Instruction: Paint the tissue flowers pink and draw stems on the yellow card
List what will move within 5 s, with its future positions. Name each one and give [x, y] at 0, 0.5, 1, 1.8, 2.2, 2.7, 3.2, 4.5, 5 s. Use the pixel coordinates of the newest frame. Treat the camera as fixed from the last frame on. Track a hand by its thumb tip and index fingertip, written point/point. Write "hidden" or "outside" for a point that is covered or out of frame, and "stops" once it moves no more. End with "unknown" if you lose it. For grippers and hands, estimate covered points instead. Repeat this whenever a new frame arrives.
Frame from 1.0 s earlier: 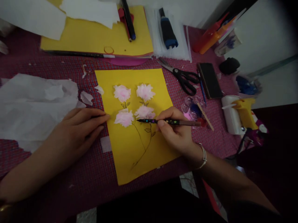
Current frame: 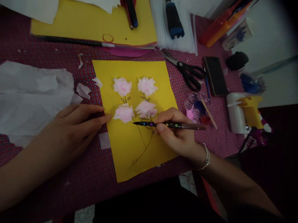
black and brown brush pen: [169, 125] [159, 129] [159, 128] [172, 125] [162, 130] [161, 129] [159, 128] [173, 121] [167, 122]
left hand: [98, 126]/[111, 118] [99, 126]/[112, 119] [100, 127]/[112, 118] [101, 125]/[111, 115] [100, 126]/[111, 115] [100, 126]/[111, 116] [101, 126]/[111, 115] [97, 127]/[114, 112] [97, 126]/[112, 118]
right hand: [156, 125]/[156, 126] [147, 131]/[146, 131] [148, 129]/[147, 130] [160, 125]/[160, 124] [150, 132]/[149, 131] [149, 130]/[148, 129] [147, 130]/[146, 130] [159, 121]/[161, 124] [155, 124]/[155, 124]

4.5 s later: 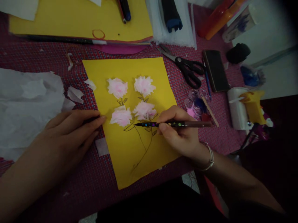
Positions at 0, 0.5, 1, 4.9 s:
black and brown brush pen: [173, 125] [167, 125] [163, 131] [170, 123]
left hand: [93, 133]/[110, 117] [93, 132]/[108, 123] [95, 131]/[108, 123] unknown
right hand: [159, 125]/[161, 127] [154, 127]/[155, 128] [151, 132]/[150, 133] [160, 126]/[160, 124]

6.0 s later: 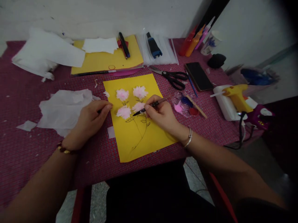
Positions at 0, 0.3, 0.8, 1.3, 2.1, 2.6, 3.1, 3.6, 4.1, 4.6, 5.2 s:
black and brown brush pen: [149, 107] [148, 108] [148, 107] [151, 105] [165, 98] [158, 112] [165, 105] [160, 104] [161, 109] [161, 109] [165, 102]
left hand: [109, 107]/[112, 108] [112, 109]/[113, 111] [115, 111]/[118, 111] [115, 111]/[119, 111] [131, 136]/[132, 135] [89, 104]/[86, 121] [104, 120]/[102, 128] [129, 141]/[132, 139] [117, 131]/[104, 141] [111, 135]/[106, 141] [115, 129]/[120, 129]
right hand: [144, 106]/[146, 109] [142, 107]/[144, 109] [141, 108]/[143, 109] [145, 105]/[147, 107] [156, 98]/[156, 103] [152, 114]/[150, 114] [157, 105]/[158, 106] [153, 103]/[156, 106] [154, 111]/[155, 111] [152, 110]/[155, 111] [159, 102]/[162, 104]

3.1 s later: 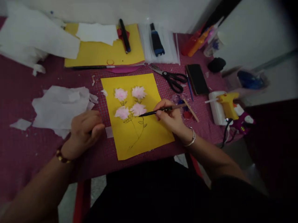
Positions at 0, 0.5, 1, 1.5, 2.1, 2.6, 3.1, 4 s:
black and brown brush pen: [162, 110] [158, 109] [159, 115] [159, 114] [163, 108] [161, 121] [157, 124] [159, 128]
left hand: [104, 125]/[101, 131] [127, 142]/[130, 140] [116, 133]/[104, 143] [111, 141]/[106, 144] [114, 132]/[119, 132] [113, 139]/[119, 129] [119, 142]/[125, 133] [120, 140]/[125, 132]
right hand: [155, 110]/[156, 110] [152, 108]/[154, 111] [152, 116]/[153, 116] [150, 115]/[153, 116] [157, 108]/[160, 109] [154, 121]/[152, 120] [148, 126]/[149, 129] [148, 132]/[150, 135]

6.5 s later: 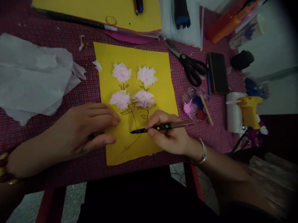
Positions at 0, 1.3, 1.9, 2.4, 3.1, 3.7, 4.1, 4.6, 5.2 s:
black and brown brush pen: [162, 127] [173, 123] [167, 124] [168, 126] [164, 128] [169, 126] [174, 123] [162, 127] [190, 101]
left hand: [116, 137]/[120, 127] [110, 134]/[119, 126] [116, 136]/[120, 127] [116, 134]/[122, 127] [118, 137]/[120, 128] [116, 134]/[120, 127] [116, 136]/[119, 128] [120, 138]/[121, 128] [94, 99]/[103, 89]
right hand: [149, 130]/[149, 133] [158, 127]/[162, 132] [153, 128]/[156, 132] [155, 130]/[158, 135] [150, 131]/[151, 134] [155, 130]/[158, 135] [159, 127]/[161, 132] [149, 130]/[150, 133] [184, 94]/[180, 101]

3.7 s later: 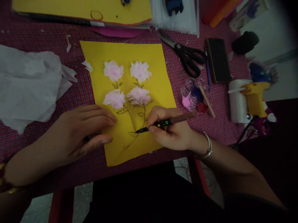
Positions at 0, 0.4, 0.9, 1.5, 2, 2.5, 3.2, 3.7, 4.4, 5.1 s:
black and brown brush pen: [165, 123] [170, 119] [158, 124] [185, 94] [184, 89] [174, 90] [153, 102] [147, 111] [144, 112] [149, 112]
yellow card with pink tissue flowers: [129, 100] [129, 100] [129, 100] [129, 100] [129, 100] [130, 102] [131, 105] [132, 111] [133, 115] [133, 124]
left hand: [110, 136]/[115, 128] [111, 137]/[115, 128] [114, 139]/[116, 129] [84, 102]/[93, 90] [32, 75]/[57, 85] unknown
right hand: [151, 128]/[154, 133] [154, 125]/[157, 129] [144, 129]/[146, 132] [177, 87]/[174, 96] [194, 75]/[180, 84] [179, 80]/[169, 78] [143, 104]/[146, 105] [139, 113]/[141, 113] [134, 116]/[137, 116] [140, 117]/[142, 119]

